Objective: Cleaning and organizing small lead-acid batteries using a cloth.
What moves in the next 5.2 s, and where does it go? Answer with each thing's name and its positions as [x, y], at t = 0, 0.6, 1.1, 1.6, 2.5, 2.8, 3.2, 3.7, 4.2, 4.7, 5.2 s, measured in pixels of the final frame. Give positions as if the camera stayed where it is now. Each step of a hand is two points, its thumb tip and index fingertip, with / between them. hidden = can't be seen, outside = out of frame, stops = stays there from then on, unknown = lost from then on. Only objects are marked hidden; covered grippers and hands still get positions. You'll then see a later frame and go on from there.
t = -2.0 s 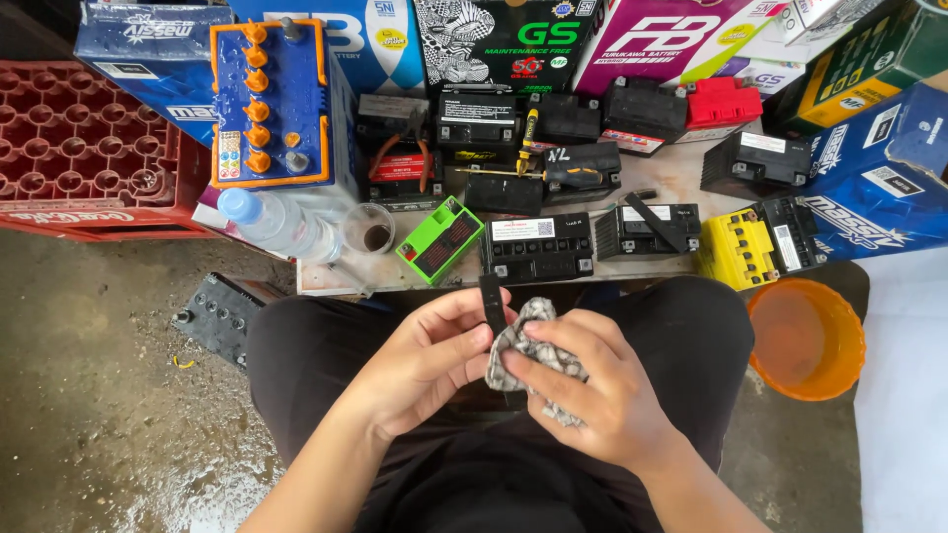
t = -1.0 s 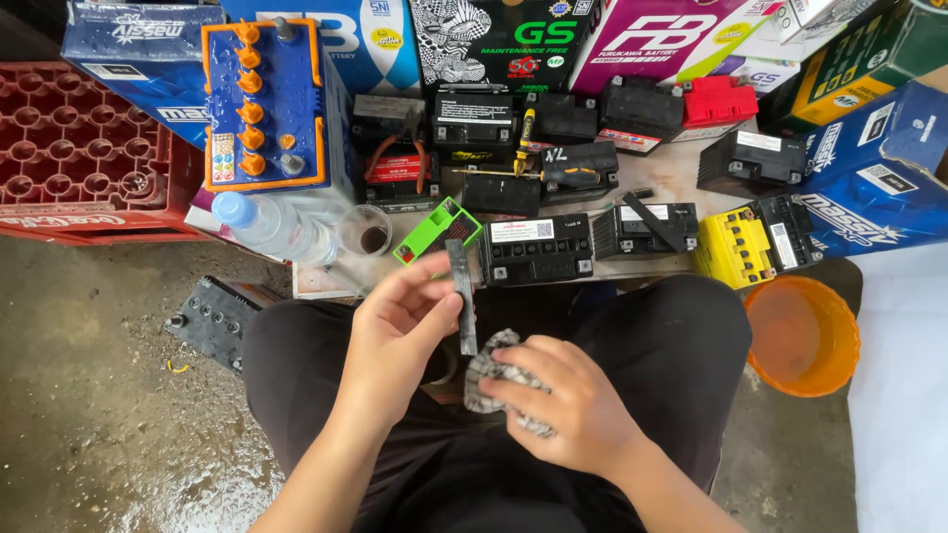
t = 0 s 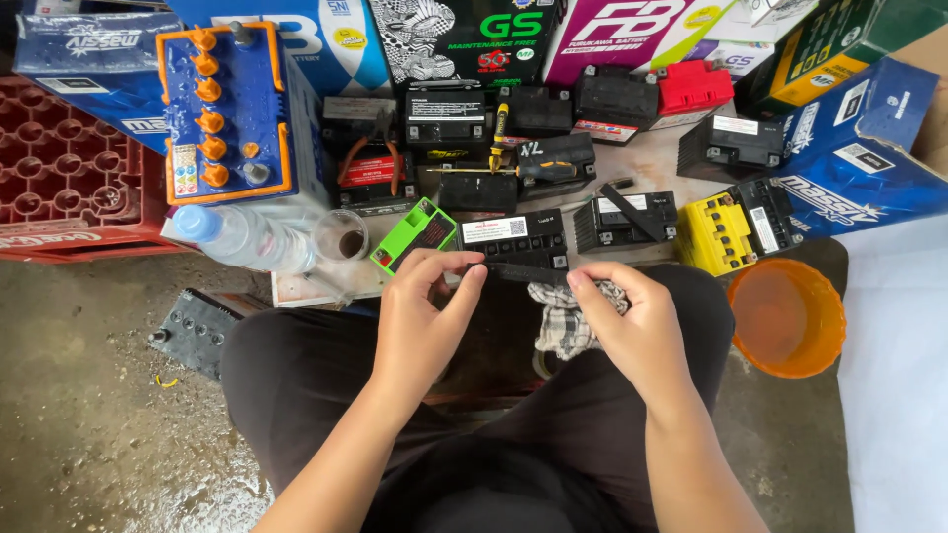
checkered cloth: [569, 317] [577, 285] [579, 278] stops
black battery cap strip: [526, 272] [529, 243] [528, 239] [517, 242] stops
left hand: [482, 270]/[479, 257] [485, 250]/[481, 240] [486, 244]/[466, 222] [479, 246]/[455, 214] [472, 246]/[461, 206] [474, 246]/[474, 206] [480, 245]/[481, 210] [500, 244]/[493, 215] [498, 244]/[491, 216] [484, 239]/[484, 207] [482, 242]/[485, 202]
right hand: [571, 280]/[571, 274] [576, 244]/[578, 242] [576, 235]/[576, 232] [570, 236]/[571, 230] [552, 231]/[551, 203] [551, 232]/[549, 206] [546, 230]/[541, 201] [545, 227]/[535, 199] stops

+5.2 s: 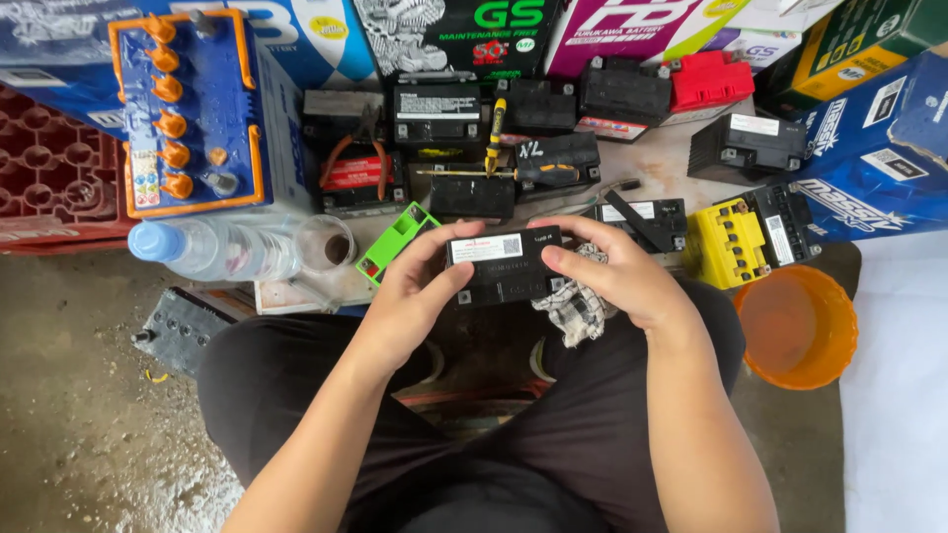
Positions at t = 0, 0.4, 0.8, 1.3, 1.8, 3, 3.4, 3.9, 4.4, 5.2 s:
checkered cloth: [576, 303] [577, 306] [577, 305] [575, 304] [574, 302] [682, 393] [665, 398] [627, 350] [635, 341] [758, 333]
black battery cap strip: [637, 219] [637, 219] [637, 219] [637, 219] [637, 219] [637, 219] [637, 219] [633, 222] [710, 217] [799, 219]
left hand: [475, 269]/[479, 224] [461, 274]/[473, 216] [465, 271]/[477, 225] [483, 285]/[493, 192] [513, 313]/[531, 205] [518, 269]/[523, 196] [653, 455]/[679, 383] [624, 372]/[649, 337] [636, 356]/[658, 321] [755, 355]/[784, 320]
right hand: [537, 257]/[529, 225] [538, 257]/[531, 224] [538, 256]/[531, 225] [537, 252]/[532, 220] [542, 252]/[537, 219] [695, 346]/[697, 313] [746, 379]/[671, 325] [641, 239]/[647, 215] [707, 233]/[718, 216] [796, 237]/[807, 213]

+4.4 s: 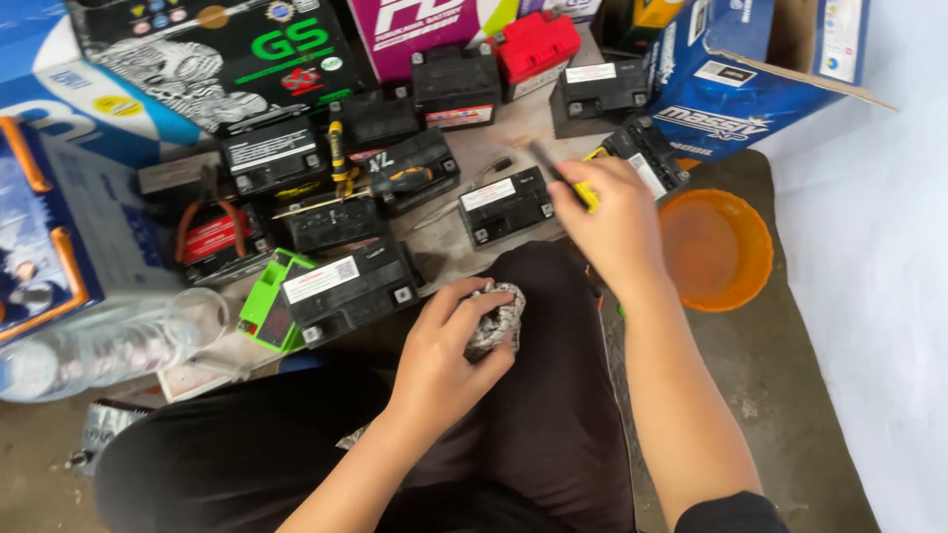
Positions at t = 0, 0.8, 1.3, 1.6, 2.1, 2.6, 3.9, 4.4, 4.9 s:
checkered cloth: [496, 318] [600, 275] [609, 283] [605, 286] [584, 282] [584, 283] [588, 281] [549, 287] [505, 249]
black battery cap strip: [554, 172] [653, 145] hidden hidden hidden hidden hidden hidden hidden
yellow battery: [590, 181] [590, 181] [590, 181] [590, 181] [606, 192] [587, 176] [562, 168] stops
small black battery with white label: [649, 157] [649, 157] [649, 157] [649, 157] [649, 157] [649, 157] [634, 154] stops
left hand: [503, 332]/[510, 291] [606, 296]/[617, 256] [612, 310]/[625, 266] [609, 312]/[621, 268] [591, 307]/[602, 263] [586, 307]/[599, 263] [592, 306]/[599, 263] [508, 285]/[521, 227] [423, 323]/[363, 206]
right hand: [557, 188]/[559, 169] [655, 163]/[657, 137] [643, 165]/[647, 141] [674, 183]/[708, 143] [599, 241]/[645, 220] [587, 226]/[627, 199] [622, 197]/[664, 146] [526, 321]/[537, 242] [502, 235]/[531, 207]

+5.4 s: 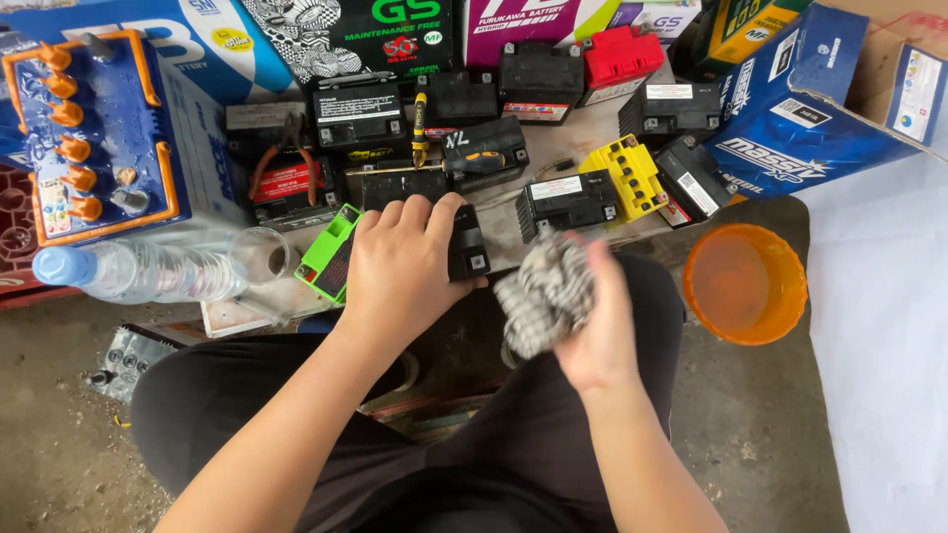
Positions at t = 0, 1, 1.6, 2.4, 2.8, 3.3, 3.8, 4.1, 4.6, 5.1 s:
checkered cloth: [544, 293] [464, 227] [510, 244] [519, 249] [532, 257] [373, 260] [445, 229] [411, 238] [419, 239] [446, 277]
black battery with white QR label: [436, 249] [398, 255] [419, 252] [441, 258] [444, 257] [435, 259] [425, 260] [411, 265] [410, 264] [422, 261]
left hand: [474, 290]/[455, 197] [457, 295]/[411, 189] [470, 288]/[421, 176] [407, 265]/[370, 189] [412, 261]/[403, 215] [417, 271]/[402, 222] [414, 263]/[372, 207] [415, 266]/[361, 208] [413, 267]/[353, 209] [416, 261]/[379, 206]
right hand: [594, 242]/[563, 233] [455, 235]/[450, 191] [500, 220]/[499, 194] [471, 254]/[499, 211] [494, 239]/[516, 207] [359, 280]/[366, 227] [446, 237]/[430, 196] [426, 256]/[398, 217] [440, 255]/[407, 227] [462, 308]/[427, 276]

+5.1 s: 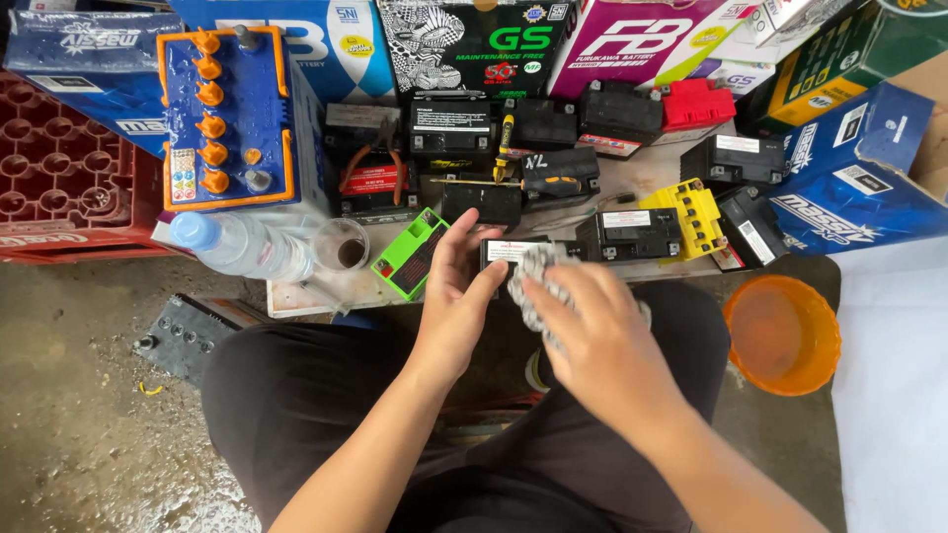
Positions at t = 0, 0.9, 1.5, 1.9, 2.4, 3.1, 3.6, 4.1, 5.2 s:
checkered cloth: [539, 284] [516, 334] [522, 338] [529, 273] [528, 274] [583, 263] [566, 257] [559, 254] [586, 249]
black battery with white QR label: [514, 266] [535, 265] [535, 267] [528, 258] [529, 259] [527, 266] [520, 267] [521, 265] [519, 258]
left hand: [506, 266]/[475, 211] [496, 264]/[495, 226] [500, 264]/[491, 224] [503, 267]/[494, 226] [504, 267]/[495, 228] [506, 265]/[497, 227] [492, 268]/[485, 219] [497, 268]/[494, 223] [493, 272]/[501, 233]
right hand: [548, 315]/[524, 281] [512, 349]/[513, 302] [520, 349]/[519, 308] [519, 287]/[531, 256] [528, 288]/[534, 259] [573, 266]/[584, 240] [546, 265]/[559, 232] [549, 263]/[548, 231] [574, 243]/[585, 225]

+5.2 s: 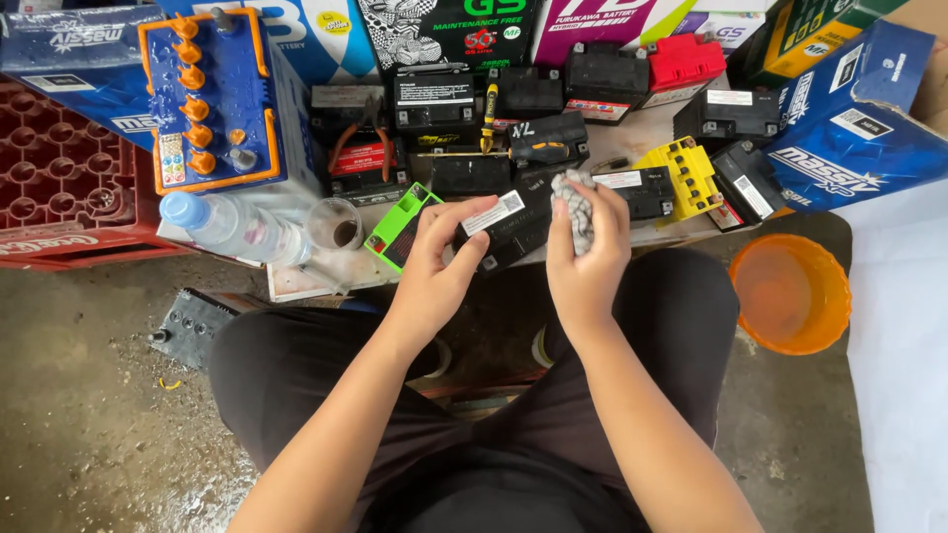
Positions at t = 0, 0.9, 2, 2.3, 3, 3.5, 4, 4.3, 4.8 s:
checkered cloth: [575, 207] [533, 269] [586, 263] [542, 252] [601, 247] [603, 248] [605, 247] [606, 245] [627, 249]
left hand: [483, 238]/[489, 198] [491, 243]/[486, 170] [492, 245]/[501, 155] [488, 244]/[532, 182] [489, 243]/[527, 167] [495, 245]/[531, 163] [501, 241]/[539, 162] [498, 248]/[534, 169] [542, 224]/[486, 140]
right hand: [562, 203]/[572, 184] [524, 263]/[534, 239] [582, 268]/[576, 238] [537, 266]/[524, 230] [600, 248]/[599, 221] [605, 240]/[606, 212] [610, 244]/[612, 216] [612, 240]/[615, 212] [641, 216]/[637, 214]

